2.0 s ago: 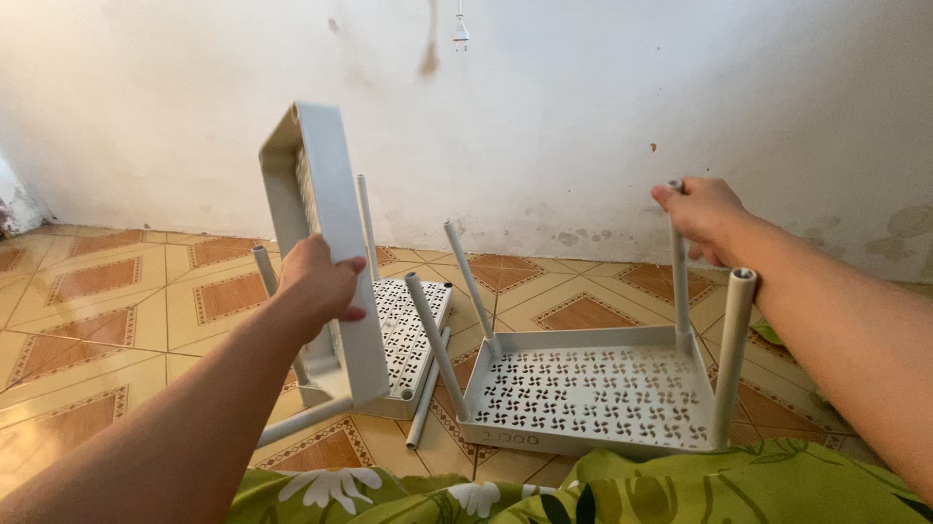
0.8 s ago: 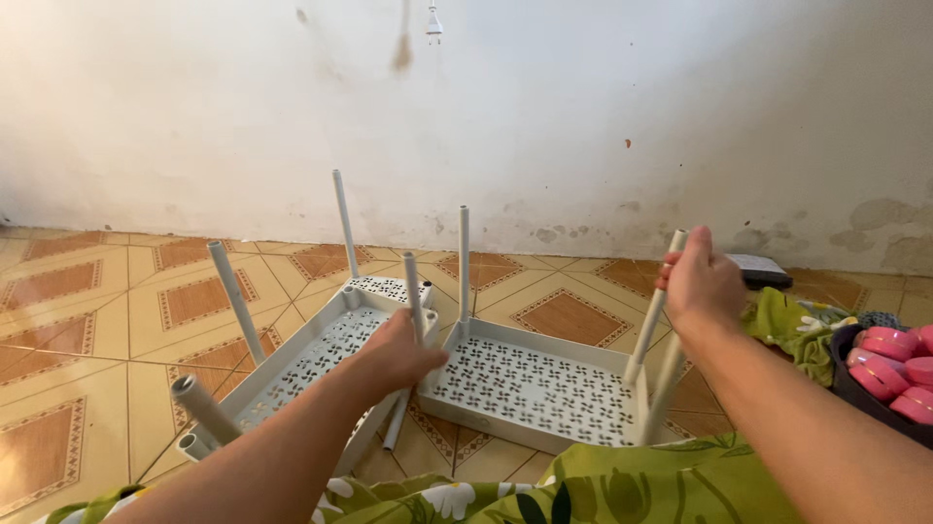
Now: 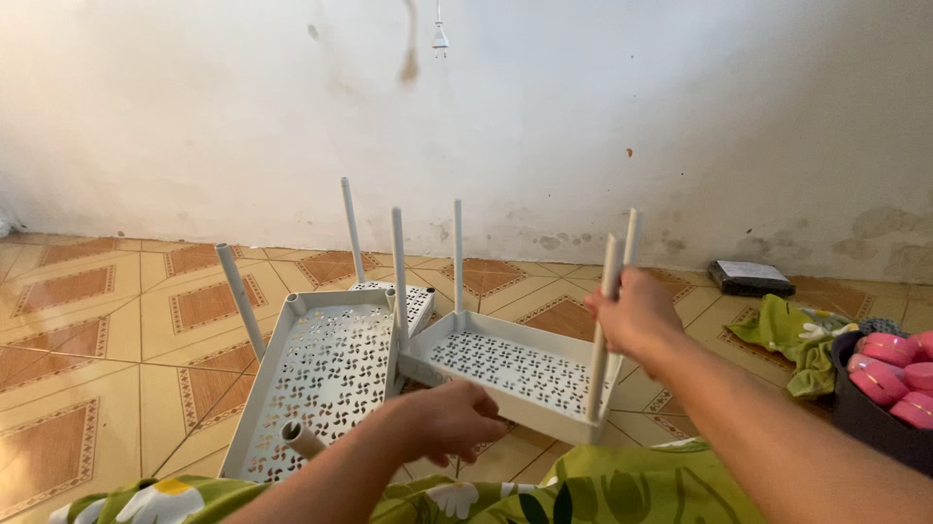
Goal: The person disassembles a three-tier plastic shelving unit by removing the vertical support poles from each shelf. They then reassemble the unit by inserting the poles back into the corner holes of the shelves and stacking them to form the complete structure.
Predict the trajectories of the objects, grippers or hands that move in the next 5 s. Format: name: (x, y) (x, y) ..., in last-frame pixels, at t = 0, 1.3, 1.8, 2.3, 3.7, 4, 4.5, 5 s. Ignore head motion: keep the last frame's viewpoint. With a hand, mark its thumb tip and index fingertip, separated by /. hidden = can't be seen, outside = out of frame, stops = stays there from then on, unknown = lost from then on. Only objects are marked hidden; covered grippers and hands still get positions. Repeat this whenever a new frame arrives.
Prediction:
white perforated shelf tray: (513, 373) (562, 366) (549, 343) (564, 357) (485, 344) (483, 340) (477, 338) (445, 326)
white plastic pole: (602, 327) (547, 216) (525, 191) (540, 192) (597, 353) (578, 382) (534, 426) (534, 426)
white plastic pole: (627, 269) (627, 269) (627, 269) (627, 269) (627, 269) (627, 269) (546, 204) (563, 211)
left hand: (508, 432)/(492, 417) (559, 335)/(515, 353) (533, 293)/(512, 303) (550, 293)/(517, 309) (411, 265)/(418, 280) (399, 272)/(407, 274) (420, 257)/(407, 266) (534, 328)/(507, 287)
right hand: (589, 301)/(599, 304) (584, 167)/(547, 211) (524, 186)/(513, 221) (580, 167)/(550, 211) (615, 336)/(616, 343) (592, 341)/(579, 353) (541, 226)/(534, 241) (548, 197)/(539, 224)

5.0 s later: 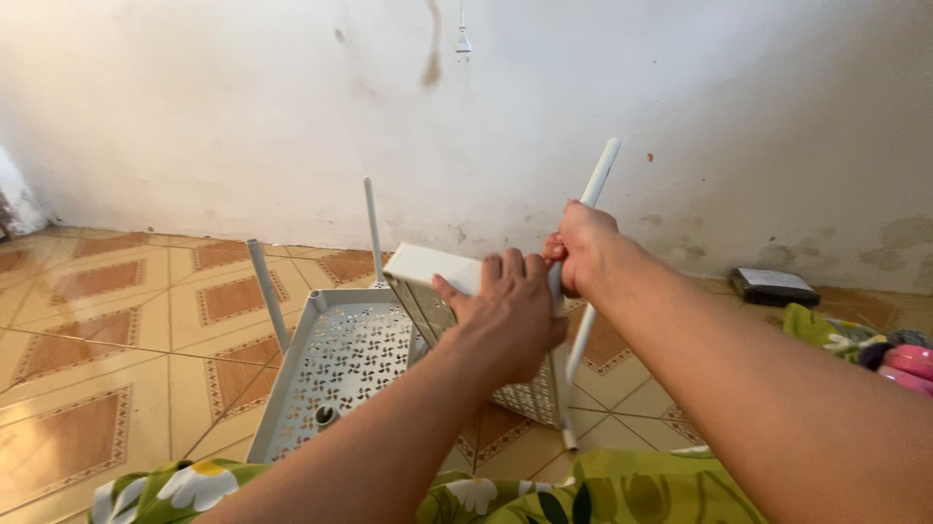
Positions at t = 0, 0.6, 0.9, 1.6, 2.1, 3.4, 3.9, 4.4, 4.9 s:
white perforated shelf tray: (466, 320) (451, 322) (452, 319) (438, 336) (479, 300) (476, 292) (480, 281) (448, 238) (425, 219)
white plastic pole: (586, 211) (565, 208) (580, 210) (569, 191) (624, 394) (683, 436) stops
white plastic pole: (579, 345) (579, 345) (579, 345) (579, 345) (579, 345) (593, 185) (585, 152) (613, 132) (593, 106)
left hand: (555, 325)/(529, 283) (534, 342)/(512, 299) (555, 348)/(525, 306) (549, 343)/(510, 301) (520, 268)/(484, 247) (505, 226)/(463, 292) (509, 254)/(431, 260) (504, 240)/(413, 220) (482, 231)/(389, 202)
right hand: (570, 198)/(561, 224) (539, 182)/(542, 216) (608, 149)/(552, 207) (577, 192)/(556, 182) (625, 379)/(623, 381) (555, 209)/(542, 232) (532, 182)/(545, 201) (540, 150)/(543, 168) (537, 145)/(538, 161)

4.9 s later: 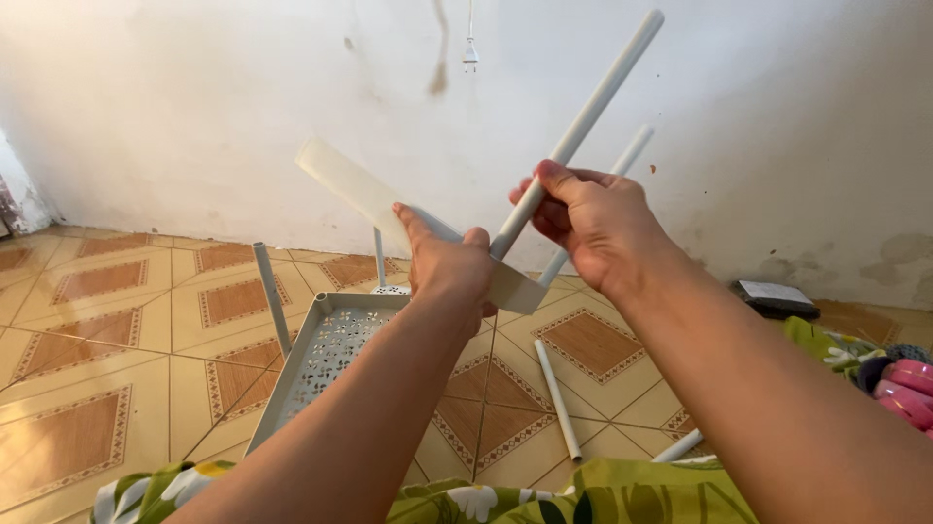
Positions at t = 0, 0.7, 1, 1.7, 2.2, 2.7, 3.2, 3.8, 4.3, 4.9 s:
white perforated shelf tray: (423, 226) (425, 233) (422, 224) (433, 243) (443, 260) (457, 279) (487, 291) (475, 260) (446, 218) (437, 214)
white plastic pole: (577, 135) (581, 132) (594, 150) (706, 254) (563, 378) (492, 447) stops
white plastic pole: (612, 182) (612, 182) (612, 182) (612, 182) (612, 182) (612, 182) (627, 186) (657, 154) (631, 142) (621, 120)
left hand: (480, 239)/(388, 208) (482, 242)/(394, 217) (484, 234)/(392, 199) (447, 239)/(376, 223) (441, 246)/(377, 237) (446, 254)/(385, 249) (430, 227)/(447, 272) (519, 228)/(396, 269) (497, 224)/(359, 213) (483, 217)/(349, 210)
right hand: (536, 155)/(536, 170) (529, 167)/(539, 189) (562, 158)/(546, 167) (677, 253)/(681, 260) (566, 354)/(558, 369) (641, 281)/(601, 306) (595, 215)/(591, 243) (619, 164)/(619, 222) (574, 178)/(571, 199) (614, 129)/(574, 163)

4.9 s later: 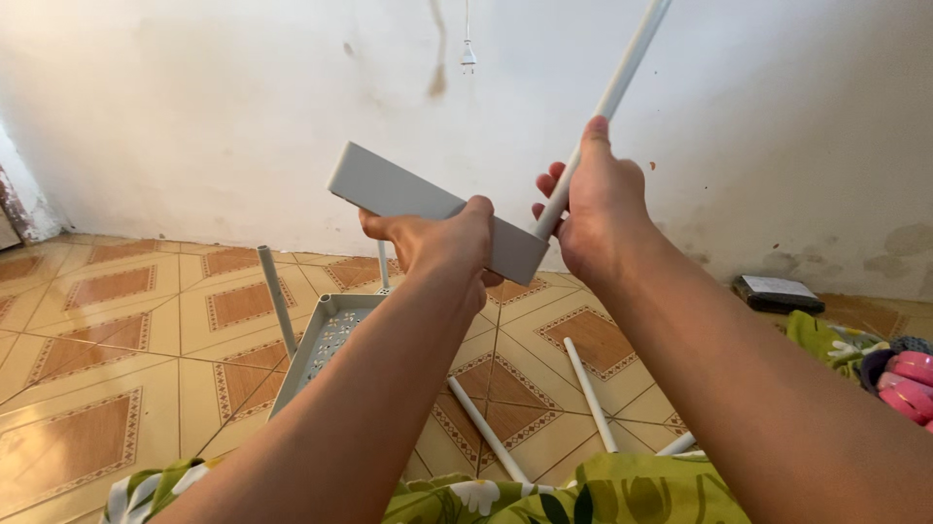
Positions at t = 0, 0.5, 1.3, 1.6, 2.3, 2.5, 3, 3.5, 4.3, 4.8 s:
white perforated shelf tray: (329, 342) (329, 342) (329, 342) (329, 342) (329, 342) (329, 342) (329, 342) (329, 342) (420, 343) (420, 354)
white perforated shelf tray: (437, 213) (470, 221) (477, 239) (509, 275) (468, 272) (465, 294) (466, 363) (525, 372) (519, 386) (519, 386)
white plastic pole: (604, 114) (635, 112) (611, 125) (607, 133) (613, 360) (570, 385) (537, 454) (537, 454) hidden hidden
white plastic pole: (358, 453) (358, 453) (358, 453) (358, 453) (358, 453) (358, 453) (358, 453) (320, 412) (387, 212) (361, 382)
left hand: (481, 214)/(352, 211) (499, 212)/(390, 241) (496, 211)/(424, 247) (507, 242)/(507, 266) (460, 248)/(415, 273) (459, 280)/(444, 292) (470, 342)/(477, 361) (361, 470)/(365, 445) (381, 219)/(391, 221) (380, 384)/(371, 386)
right hand: (607, 125)/(570, 160) (658, 106)/(623, 165) (605, 132)/(580, 179) (627, 110)/(606, 186) (599, 358)/(605, 361) (573, 367)/(565, 387) (523, 362)/(511, 390) (548, 394)/(560, 409) (497, 313)/(533, 309) (481, 427)/(487, 372)

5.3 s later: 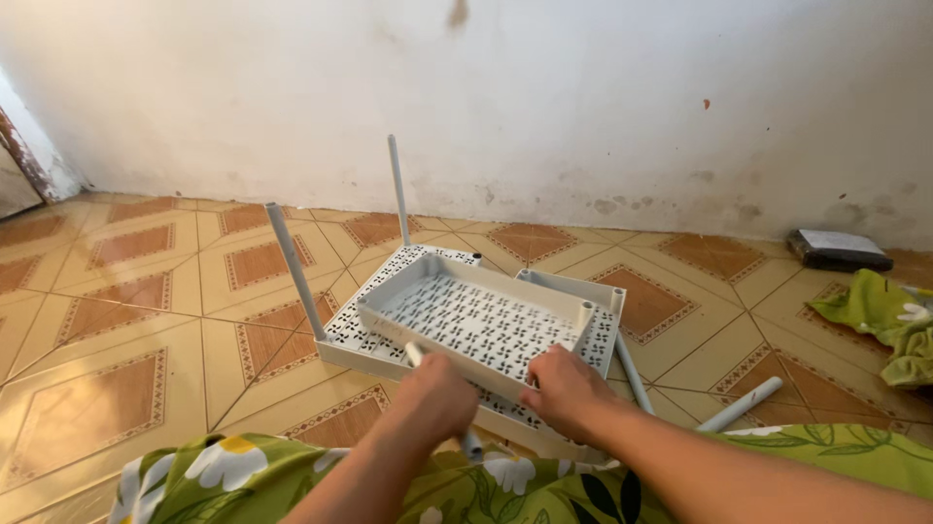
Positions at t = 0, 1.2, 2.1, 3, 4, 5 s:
white perforated shelf tray: (474, 323) (561, 293) (677, 341) stops
white perforated shelf tray: (372, 323) (406, 311) (416, 281) (468, 241) (416, 223) (438, 248)
white plastic pole: (443, 400) (470, 409) stops
white plastic pole: (296, 272) (310, 257) (431, 98) outside (745, 55) hidden
left hand: (460, 391)/(449, 393) (342, 291)/(305, 273) (447, 118)/(426, 144) (488, 136)/(487, 173) (482, 155)/(484, 206) (453, 149)/(442, 190)
right hand: (522, 398)/(535, 392) (546, 391)/(571, 401) (429, 182)/(429, 187) (589, 100)/(565, 124) (656, 111)/(625, 128) (604, 105)/(587, 129)

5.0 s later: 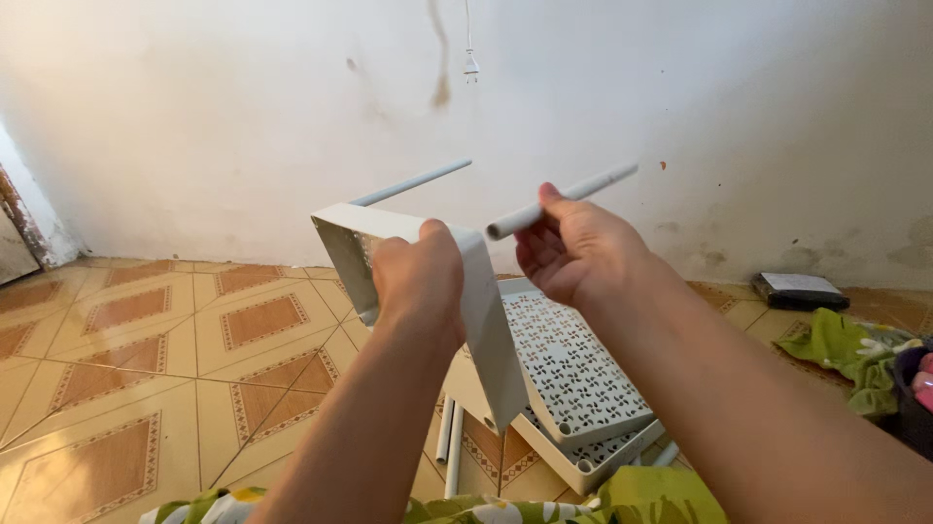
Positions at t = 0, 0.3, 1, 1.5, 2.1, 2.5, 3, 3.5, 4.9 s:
white perforated shelf tray: (423, 298) (417, 321) (465, 304) (542, 291) (464, 243) (438, 198) (516, 304) (392, 307) (302, 412)
white plastic pole: (563, 201) (576, 235) (609, 414) stops
white plastic pole: (413, 183) (413, 183) (413, 183) (651, 192) (652, 152) (652, 124) (653, 86) (659, 138) (592, 326)
left hand: (432, 223)/(425, 252) (411, 238)/(407, 262) (449, 354)/(452, 356) (516, 354)/(501, 365) (538, 258)/(533, 274) (526, 227)/(517, 240) (514, 203)/(510, 237) (449, 308)/(467, 325) (389, 496)/(376, 467)
right hand: (549, 184)/(538, 201) (580, 240)/(567, 257) (615, 241)/(573, 266) (727, 169)/(673, 191) (642, 156)/(615, 147) (626, 139)/(630, 126) (663, 83)/(679, 77) (660, 146)/(635, 158) (576, 329)/(578, 344)

